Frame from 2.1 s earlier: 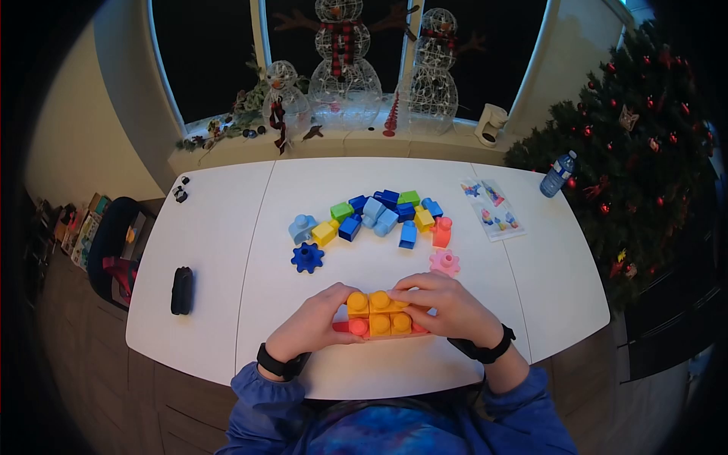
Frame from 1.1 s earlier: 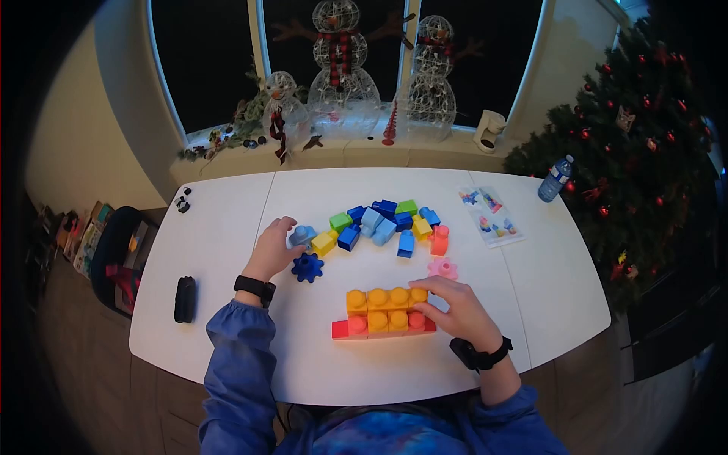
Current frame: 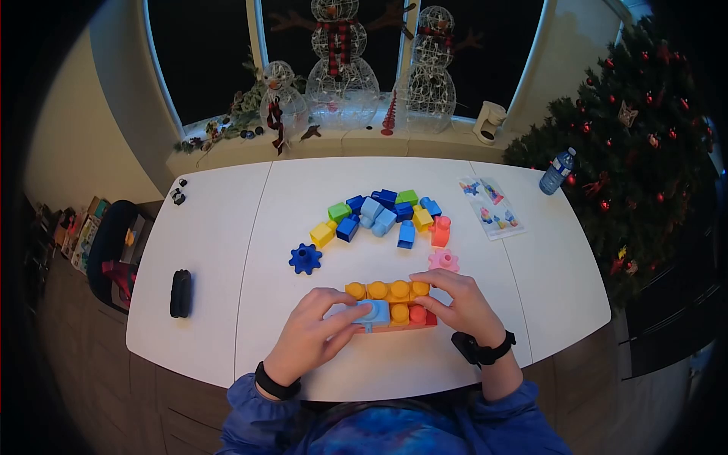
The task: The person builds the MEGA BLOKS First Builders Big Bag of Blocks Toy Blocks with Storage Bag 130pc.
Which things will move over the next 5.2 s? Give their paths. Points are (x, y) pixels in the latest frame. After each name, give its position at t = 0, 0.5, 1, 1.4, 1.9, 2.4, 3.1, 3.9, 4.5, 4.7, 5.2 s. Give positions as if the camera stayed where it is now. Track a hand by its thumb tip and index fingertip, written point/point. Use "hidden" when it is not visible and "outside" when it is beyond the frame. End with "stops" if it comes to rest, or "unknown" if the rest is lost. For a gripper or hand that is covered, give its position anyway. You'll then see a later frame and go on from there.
pink block with axle peg: (440, 231) (440, 231) (454, 223) (416, 306) (409, 310) stops
yellow single block: (323, 233) (323, 233) (323, 233) (323, 233) (323, 233) (323, 233) (323, 233) (347, 279) (355, 287) stops
left hand: (351, 330)/(368, 308) (363, 329)/(367, 307) (365, 326)/(368, 307) (365, 326)/(368, 307) (365, 327)/(367, 306) (355, 311)/(346, 278) (338, 275)/(331, 252) (345, 294)/(346, 262) (369, 323)/(357, 269) (371, 329)/(360, 270) (372, 329)/(361, 271)
right hand: (419, 299)/(415, 277) (438, 238)/(446, 220) (458, 224)/(461, 214) (431, 311)/(426, 292) (415, 319)/(420, 307) (416, 314)/(419, 303) (416, 315)/(418, 302) (417, 315)/(420, 305) (423, 310)/(422, 299) (418, 239)/(415, 230) (405, 218)/(396, 206)

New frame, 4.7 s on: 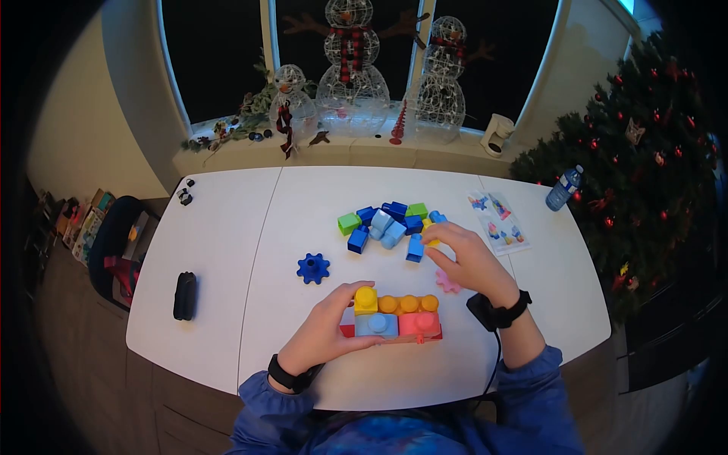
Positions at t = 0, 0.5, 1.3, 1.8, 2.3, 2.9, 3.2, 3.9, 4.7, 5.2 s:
red and orange block base: (394, 324) (393, 323) (391, 325) (391, 339) stops
dark blue single block: (413, 224) (408, 224) (397, 281) (388, 301) stops
dark blue single block: (358, 240) (358, 240) (358, 240) (358, 240) (358, 238) (374, 242) (393, 263) (410, 299) stops
left hand: (380, 342)/(371, 284) (380, 342)/(372, 285) (380, 342)/(371, 284) (380, 340)/(371, 282) (361, 249)/(347, 234) (364, 261)/(362, 235) (381, 282)/(380, 252) (381, 339)/(376, 283) stops
right hand: (429, 255)/(426, 246) (415, 231)/(406, 218) (412, 298)/(403, 264) (406, 310)/(383, 290) (425, 305)/(415, 283) (419, 271)/(417, 238) (403, 273)/(398, 238) (418, 311)/(413, 286) (434, 236)/(438, 220) (444, 250)/(444, 220)

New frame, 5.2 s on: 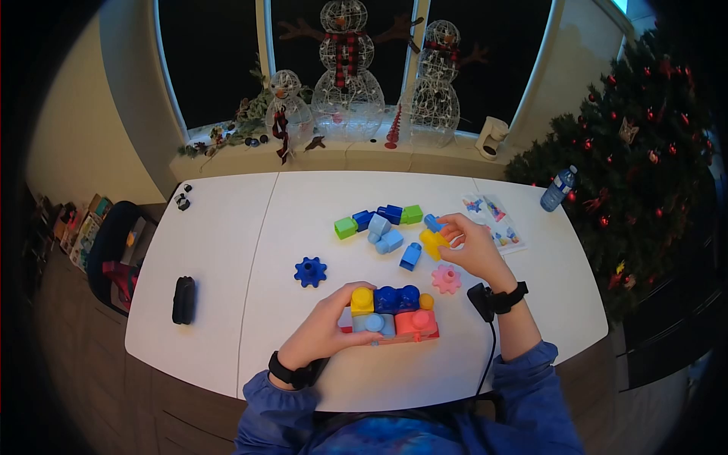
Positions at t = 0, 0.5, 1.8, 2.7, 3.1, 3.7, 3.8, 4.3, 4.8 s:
yellow single block: (433, 243) (428, 296) stops
green single block: (346, 227) (346, 227) (349, 224) (358, 288) stops
green single block: (412, 214) (412, 214) (412, 214) (412, 214) (412, 214) (406, 215) (405, 218) (410, 230) (410, 230)
left hand: (377, 338)/(372, 290) (378, 336)/(370, 288) (357, 230)/(350, 217) (348, 306)/(347, 276) (356, 318)/(347, 275) (370, 327)/(358, 282) (373, 332)/(359, 279) stops
right hand: (439, 252)/(438, 223) (436, 307)/(429, 282) (432, 301)/(428, 285) (431, 302)/(428, 284) (434, 302)/(428, 283) (413, 220)/(408, 213) (413, 221)/(407, 214) (396, 220)/(391, 206) (399, 225)/(391, 198)

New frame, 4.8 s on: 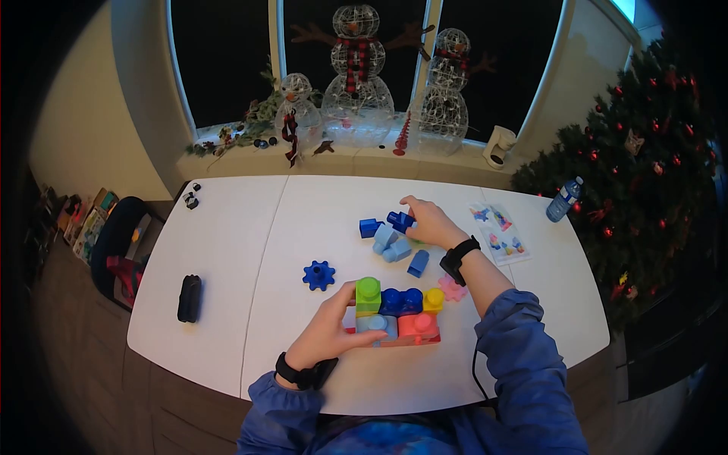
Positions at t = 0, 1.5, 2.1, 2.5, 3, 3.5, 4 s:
dark blue single block: (400, 221) (393, 295) stops
dark blue single block: (370, 227) (365, 229) (394, 231) (421, 290) stops
green single block: (415, 241) (415, 241) (415, 241) (415, 241) (415, 241) (423, 231) (439, 287)
right hand: (407, 232)/(401, 205) (371, 235)/(364, 224) (397, 241)/(386, 205) (424, 308)/(418, 277) (427, 247)/(425, 233) (425, 238)/(417, 222) (442, 300)/(445, 269)

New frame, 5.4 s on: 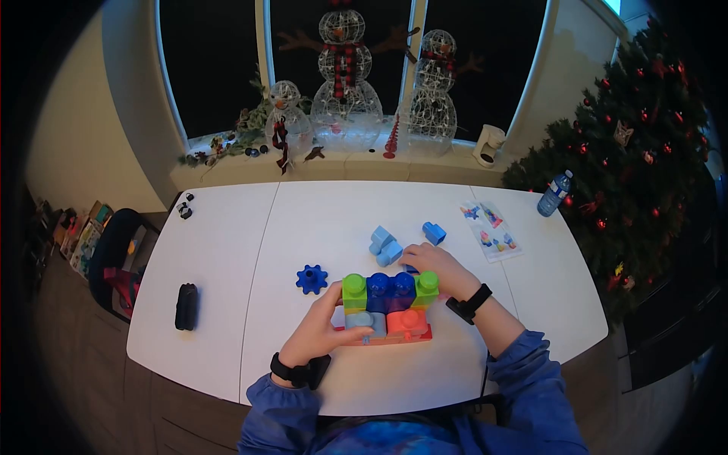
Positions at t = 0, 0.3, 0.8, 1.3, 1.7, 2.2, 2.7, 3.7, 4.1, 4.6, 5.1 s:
medium blue single block: (408, 266) (413, 265) (404, 239) (379, 279) stops
medium blue single block: (433, 233) (433, 233) (433, 233) (433, 233) (433, 233) (424, 217) (407, 275) (406, 281) stops
light blue wide rounded block: (380, 240) (380, 240) (380, 240) (380, 240) (380, 240) (380, 240) (380, 240) (380, 241) (397, 215) (395, 258) (396, 263)
right hand: (415, 269)/(399, 263) (410, 272)/(408, 265) (407, 256)/(408, 212) (389, 296)/(381, 260) (426, 226)/(428, 211) (427, 229)/(429, 206) (411, 291)/(404, 253) (383, 252)/(372, 236) (399, 222)/(395, 192) (408, 270)/(402, 233) (409, 276)/(403, 244)

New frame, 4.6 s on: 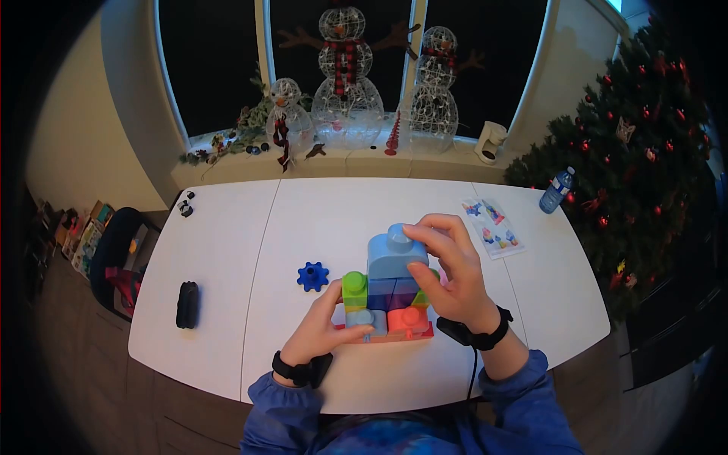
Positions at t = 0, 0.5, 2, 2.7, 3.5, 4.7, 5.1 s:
red and orange block base: (386, 337) (386, 337) (385, 337) (388, 345) (386, 343) (388, 310) (388, 310)
dark blue gear wheel: (313, 276) (313, 276) (313, 276) (313, 276) (313, 276) (316, 274) (362, 317)
left hand: (372, 331)/(358, 277) (372, 329)/(360, 281) (372, 328)/(360, 282) (392, 304)/(377, 257) (360, 313)/(351, 277) (316, 282)/(309, 267) (361, 339)/(361, 317)
right hand: (410, 266)/(403, 229) (411, 273)/(404, 240) (404, 254)/(404, 211) (407, 299)/(413, 248) (423, 306)/(427, 271) (423, 266)/(423, 238) (422, 266)/(423, 237)

